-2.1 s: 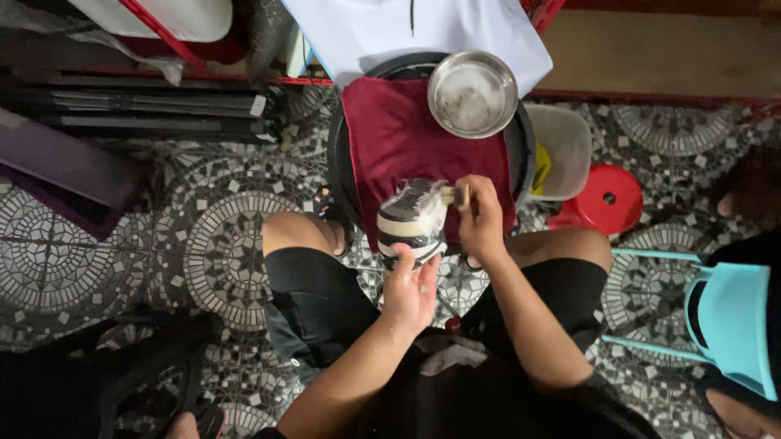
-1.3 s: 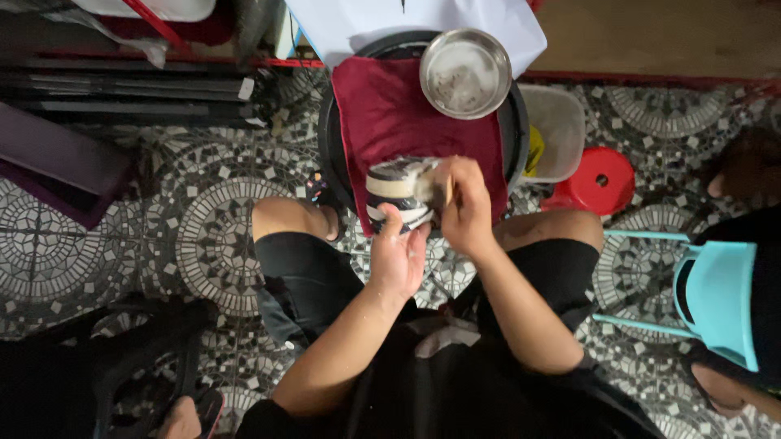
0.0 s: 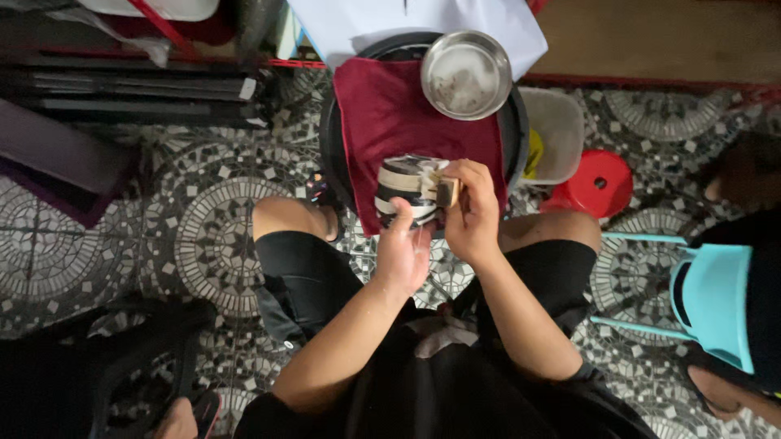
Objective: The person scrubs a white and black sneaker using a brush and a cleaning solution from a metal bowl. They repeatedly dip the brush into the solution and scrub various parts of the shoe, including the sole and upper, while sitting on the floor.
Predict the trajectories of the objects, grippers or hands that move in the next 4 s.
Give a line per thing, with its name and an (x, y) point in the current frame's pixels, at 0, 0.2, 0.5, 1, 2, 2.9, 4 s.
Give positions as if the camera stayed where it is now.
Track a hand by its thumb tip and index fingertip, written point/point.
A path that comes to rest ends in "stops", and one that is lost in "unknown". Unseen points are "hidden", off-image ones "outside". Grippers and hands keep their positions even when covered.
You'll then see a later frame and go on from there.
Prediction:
black and white sneaker: (409, 190) (412, 192) (414, 189) (391, 177) (423, 158) (403, 172) (395, 177)
wooden scrub brush: (443, 190) (457, 166) (458, 164) (484, 181) (514, 195) (437, 192) (430, 172)
left hand: (397, 187)/(409, 176) (402, 195)/(409, 186) (403, 194)/(409, 186) (387, 165)/(382, 167) (437, 169)/(401, 177) (406, 172)/(381, 188) (388, 176)/(371, 193)
right hand: (447, 186)/(446, 169) (461, 172)/(462, 155) (465, 170)/(467, 153) (492, 188)/(498, 172) (519, 209)/(541, 172) (443, 185)/(433, 185) (441, 171)/(429, 155)

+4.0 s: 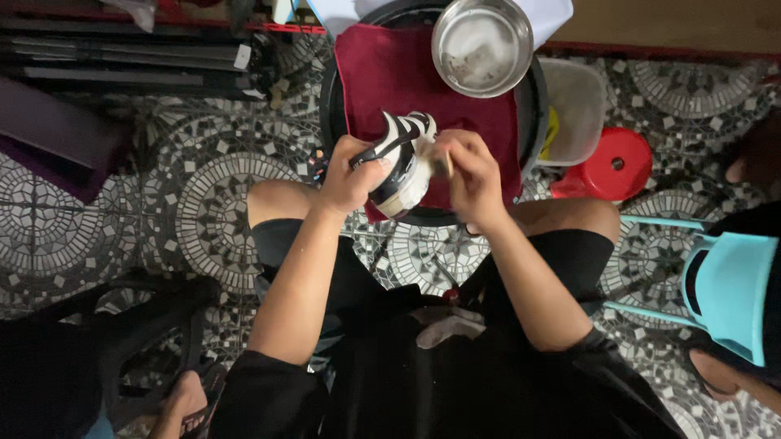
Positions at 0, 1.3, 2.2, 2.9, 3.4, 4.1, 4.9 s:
black and white sneaker: (400, 165) (412, 170) (407, 166) (403, 167) (407, 175) (403, 174) (383, 159)
wooden scrub brush: (439, 161) (491, 159) (460, 176) (469, 172) (483, 173) (462, 184) (486, 32)
left hand: (393, 164)/(374, 182) (433, 180)/(462, 177) (442, 173)/(462, 179) (417, 175)/(439, 167) (429, 178)/(443, 169) (450, 208)/(458, 212) (390, 207)/(387, 201)
right hand: (451, 159)/(439, 143) (487, 172)/(513, 142) (455, 189)/(476, 165) (467, 183)/(481, 157) (479, 182)/(500, 153) (463, 196)/(470, 178) (478, 47)/(497, 31)

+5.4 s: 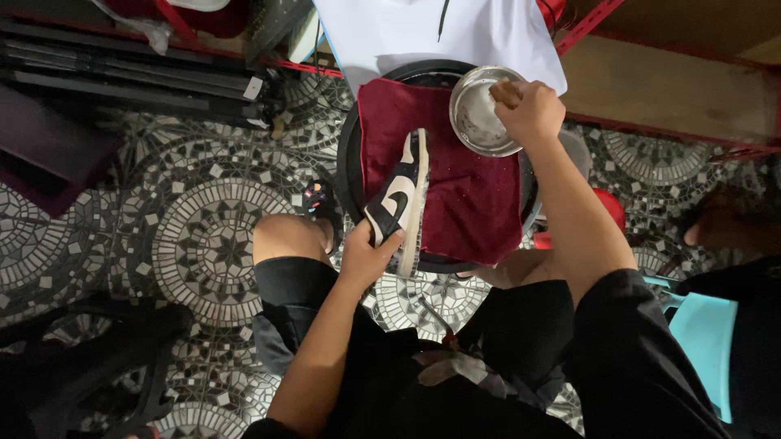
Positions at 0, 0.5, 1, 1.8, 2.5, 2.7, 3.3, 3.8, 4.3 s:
black and white sneaker: (402, 202) (404, 217) (394, 214) (397, 217) (398, 205) (395, 210) (395, 211) (393, 212) (370, 199)
wooden scrub brush: (503, 95) (523, 92) (433, 207) (440, 197) (404, 226) (438, 200) (421, 212) (415, 216) (422, 240)
left hand: (401, 232)/(393, 212) (390, 230)/(381, 223) (384, 213)/(355, 218) (384, 208)/(366, 218) (376, 203)/(362, 216) (374, 205)/(362, 218) (381, 204)/(373, 213) (380, 203)/(373, 215) (343, 196)/(339, 206)
right hand: (500, 103)/(510, 98) (522, 99)/(528, 84) (436, 211)/(430, 198) (450, 202)/(442, 183) (407, 245)/(410, 234) (432, 212)/(448, 198) (415, 219)/(425, 218) (409, 226)/(420, 211) (429, 233)/(420, 228)

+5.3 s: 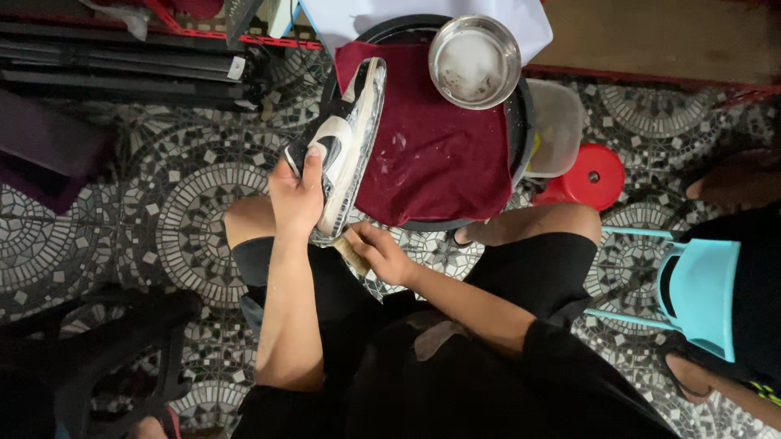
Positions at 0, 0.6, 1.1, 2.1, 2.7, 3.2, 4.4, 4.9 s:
black and white sneaker: (344, 146) (399, 137) (435, 168) (426, 144) (416, 143) (421, 146) (424, 160) (416, 167)
wooden scrub brush: (353, 251) (471, 217) (530, 183) (529, 168) (479, 171) (506, 154) (486, 168) (467, 156)
left hand: (317, 151)/(317, 159) (365, 137)/(370, 143) (432, 164)/(410, 156) (480, 148)/(466, 144) (461, 185)/(472, 147) (464, 191)/(472, 136) (454, 168)/(428, 153) (437, 182)/(412, 150)
right hand: (355, 243)/(345, 234) (481, 211)/(473, 201) (545, 179)/(551, 173) (530, 172)/(542, 159) (497, 172)/(484, 158) (511, 163)/(524, 145) (503, 164)/(496, 153) (484, 156)/(476, 136)

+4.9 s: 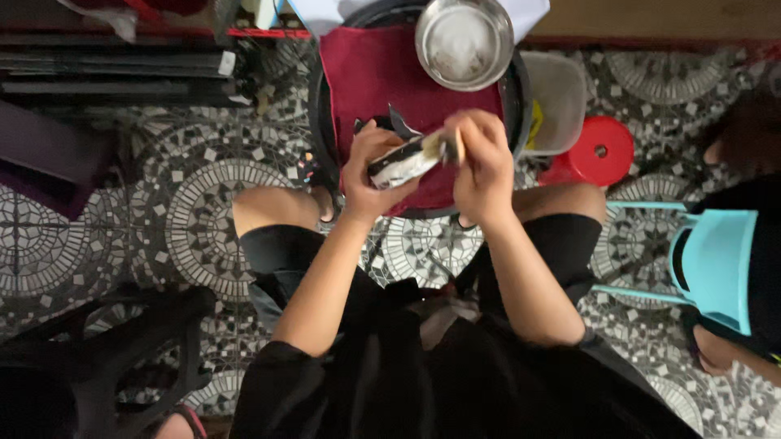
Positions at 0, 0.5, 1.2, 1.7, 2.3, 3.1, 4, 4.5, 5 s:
black and white sneaker: (399, 159) (392, 156) (387, 158) (392, 148) (408, 143) (401, 123) (360, 135) (349, 138) (345, 156)
wooden scrub brush: (447, 146) (437, 151) (424, 156) (431, 142) (437, 123) (441, 119) (482, 25) (470, 33) (491, 29)
left hand: (422, 173)/(395, 142) (419, 175)/(391, 142) (412, 176)/(380, 137) (417, 163)/(388, 136) (425, 150)/(408, 145) (417, 138)/(385, 128) (370, 174)/(347, 97) (360, 186)/(300, 145) (361, 201)/(306, 169)
right hand: (464, 145)/(454, 125) (440, 147)/(435, 131) (427, 154)/(423, 134) (450, 144)/(436, 125) (454, 138)/(451, 106) (460, 135)/(455, 104) (480, 32)/(486, 25) (469, 45)/(482, 40) (494, 43)/(500, 31)

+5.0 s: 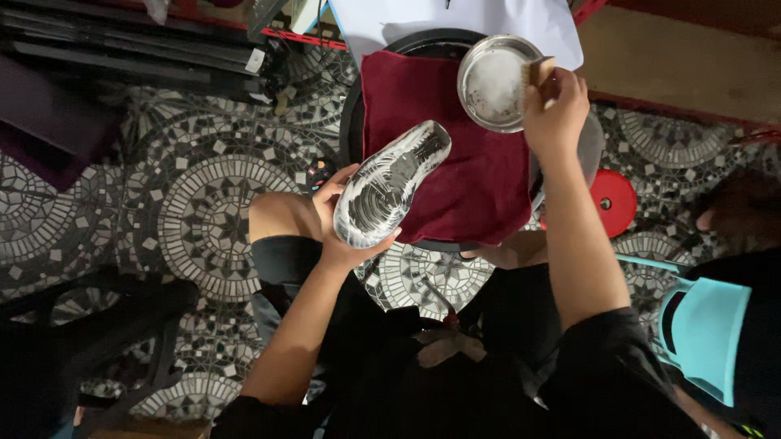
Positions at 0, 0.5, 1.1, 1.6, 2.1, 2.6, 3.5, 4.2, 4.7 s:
black and white sneaker: (388, 184) (394, 200) (395, 203) (391, 199) (386, 203) (391, 204) (398, 200) (399, 201) (406, 191)
wooden scrub brush: (537, 78) (546, 75) (423, 187) (456, 146) (435, 166) (445, 157) (393, 220) (403, 214) (392, 222)
left hand: (397, 230)/(348, 191) (396, 249)/(364, 195) (407, 252)/(372, 195) (399, 245)/(358, 192) (396, 245)/(354, 194) (401, 247)/(363, 194) (408, 260)/(371, 197) (409, 259)/(368, 196) (419, 251)/(376, 192)
right hand: (537, 92)/(545, 82) (545, 82)/(555, 74) (419, 195)/(431, 186) (451, 151)/(466, 145) (429, 175)/(444, 160) (440, 162)/(455, 152) (392, 231)/(402, 215) (404, 229)/(412, 218) (392, 234)/(403, 225)

